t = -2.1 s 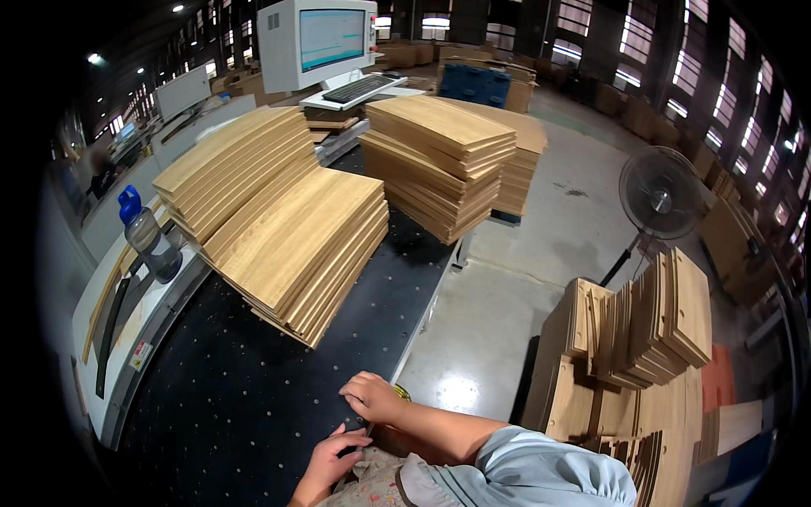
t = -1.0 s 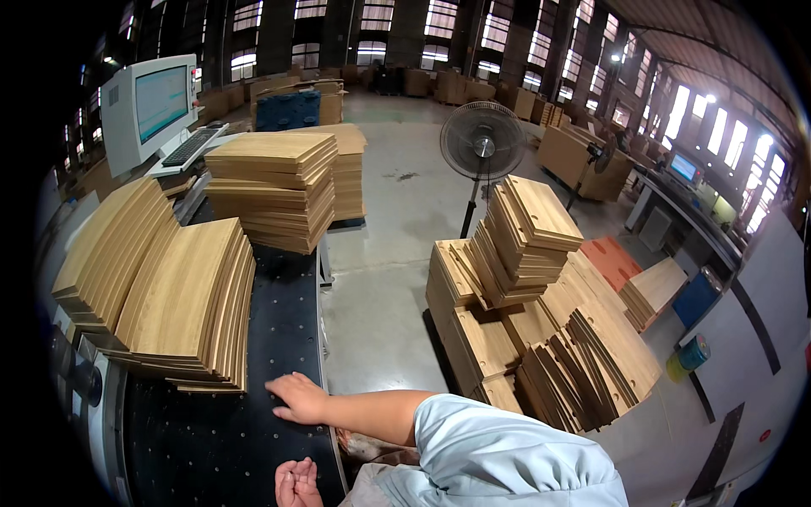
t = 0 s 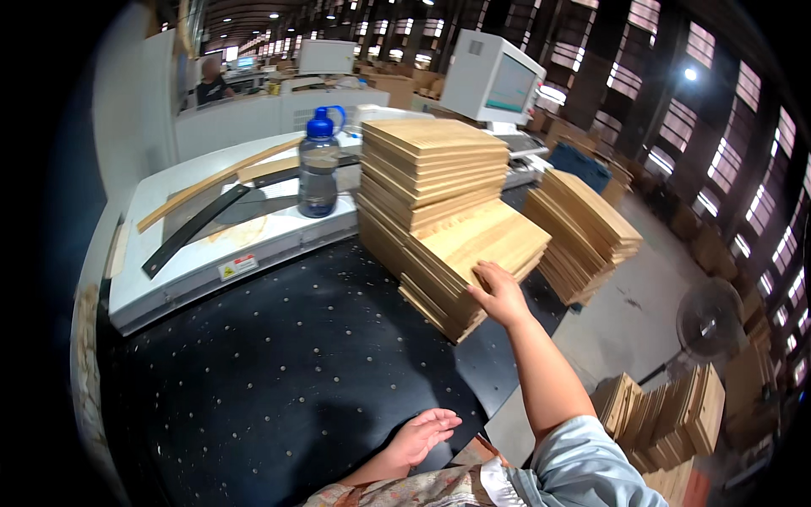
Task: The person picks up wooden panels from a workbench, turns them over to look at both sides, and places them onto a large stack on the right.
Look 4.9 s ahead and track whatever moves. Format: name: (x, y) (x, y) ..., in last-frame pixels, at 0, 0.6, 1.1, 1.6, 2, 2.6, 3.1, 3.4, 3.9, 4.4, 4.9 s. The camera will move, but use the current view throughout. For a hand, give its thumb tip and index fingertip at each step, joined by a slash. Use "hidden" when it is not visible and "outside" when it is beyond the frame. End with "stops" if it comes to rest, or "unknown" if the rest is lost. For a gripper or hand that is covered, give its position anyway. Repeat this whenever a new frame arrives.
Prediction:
plain oak-look wooden panel: (488, 241) (500, 246) (474, 314) (477, 344) (480, 361) (394, 413) (395, 411) (402, 410) (391, 427) (374, 430) (396, 447)
left hand: (445, 420)/(453, 415) (451, 416)/(459, 410) (387, 392)/(423, 378) (372, 394)/(379, 382) (352, 406)/(355, 389) (286, 474)/(303, 454) (264, 469)/(292, 444) (264, 468)/(293, 443) (271, 471)/(317, 452) (302, 500)/(290, 483) outside/(353, 498)
right hand: (470, 290)/(477, 269) (524, 280)/(522, 284) (511, 338)/(492, 327) (498, 392)/(490, 375) (519, 418)/(509, 392) (451, 448)/(436, 425) (449, 447)/(430, 422) (454, 450)/(434, 425) (464, 440)/(441, 417) (463, 433)/(433, 413) (480, 433)/(451, 418)

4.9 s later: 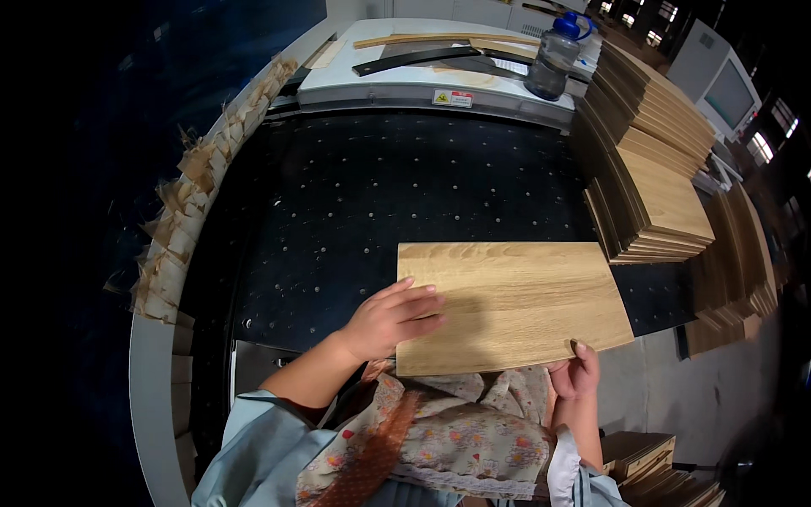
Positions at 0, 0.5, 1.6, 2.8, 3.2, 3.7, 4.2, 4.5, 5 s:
plain oak-look wooden panel: (509, 304) (499, 257) (483, 227) (476, 225) (479, 230) (511, 304) (521, 286) (530, 265) (521, 255)
wooden panel with drilled holes: hidden hidden (451, 136) (451, 136) (451, 136) (451, 136) (446, 133) (446, 139) (418, 173)
left hand: (420, 332)/(440, 320) (409, 261)/(404, 241) (395, 215)/(394, 201) (388, 203)/(392, 194) (376, 226)/(373, 207) (405, 327)/(422, 321) (405, 176)/(389, 148) (413, 179)/(392, 153) (384, 255)/(365, 215)
right hand: (583, 343)/(567, 316) (573, 323)/(564, 298) (521, 337)/(523, 329) (521, 333)/(521, 324) (518, 331)/(518, 321) (565, 350)/(543, 330) (562, 343)/(550, 322) (565, 325)/(557, 300) (560, 315)/(541, 289)

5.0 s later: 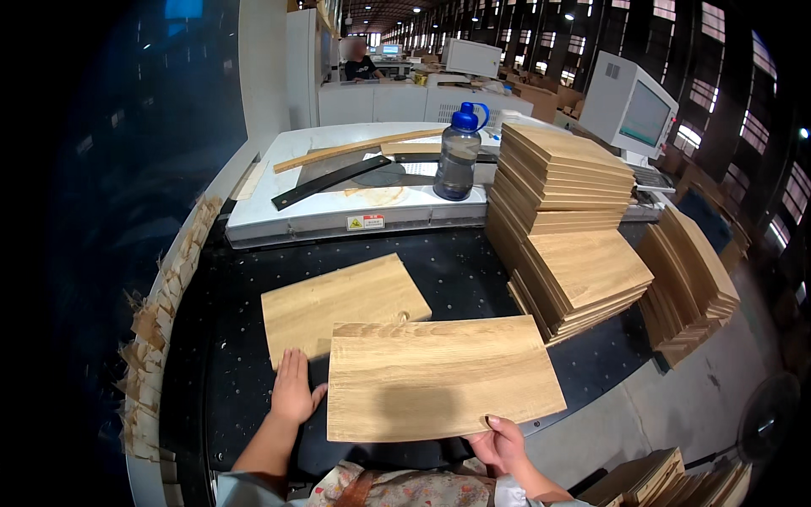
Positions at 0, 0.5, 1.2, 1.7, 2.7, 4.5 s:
plain oak-look wooden panel: (441, 378) (375, 347) (314, 288) (314, 288) (314, 285) hidden
wooden panel with drilled holes: (340, 307) (341, 423) (348, 408) (371, 396) stops
left hand: (324, 388)/(300, 354) (310, 471)/(305, 458) (322, 488)/(313, 465) (353, 364)/(341, 331) (353, 322)/(331, 293) unknown
right hand: (492, 418)/(471, 397) (406, 366)/(391, 357) (334, 322)/(326, 329) (452, 334)/(451, 327) (448, 340)/(448, 333) (450, 340)/(448, 334)

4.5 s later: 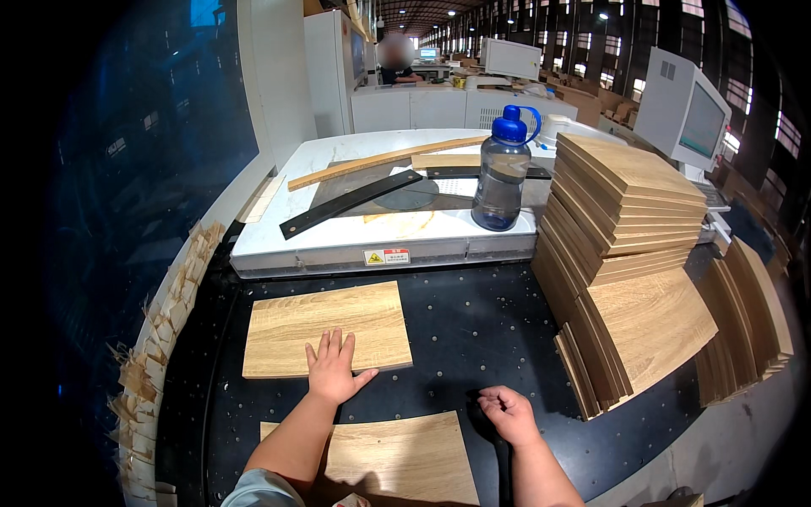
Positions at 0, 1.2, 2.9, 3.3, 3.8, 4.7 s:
plain oak-look wooden panel: hidden (319, 320) (275, 303) (273, 302) (274, 304) hidden

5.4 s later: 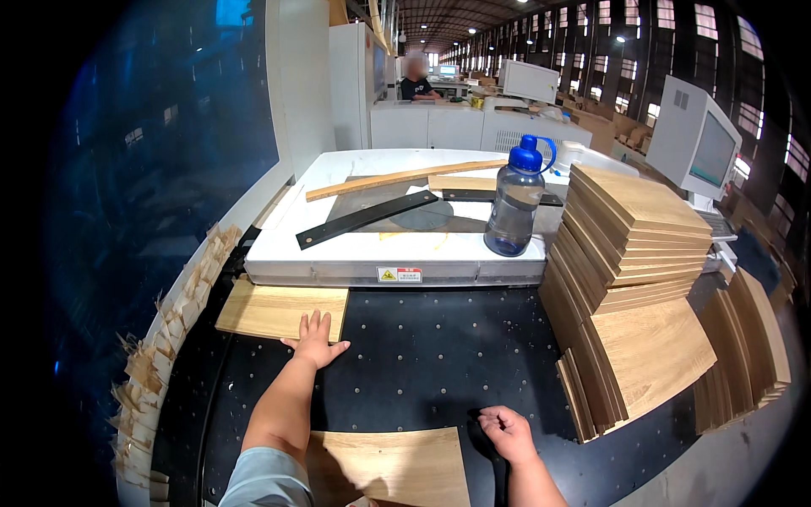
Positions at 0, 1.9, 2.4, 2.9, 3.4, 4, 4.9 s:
wooden panel with drilled holes: (385, 466) (385, 466) (385, 466) (366, 478) (364, 469) (378, 473) (380, 479)
left hand: (348, 348)/(325, 317) outside/(474, 492) (443, 502)/(465, 485) outside/(449, 492) outside/(423, 505) outside outside/(295, 491)
right hand: (484, 423)/(482, 414) (478, 408)/(477, 400) stops

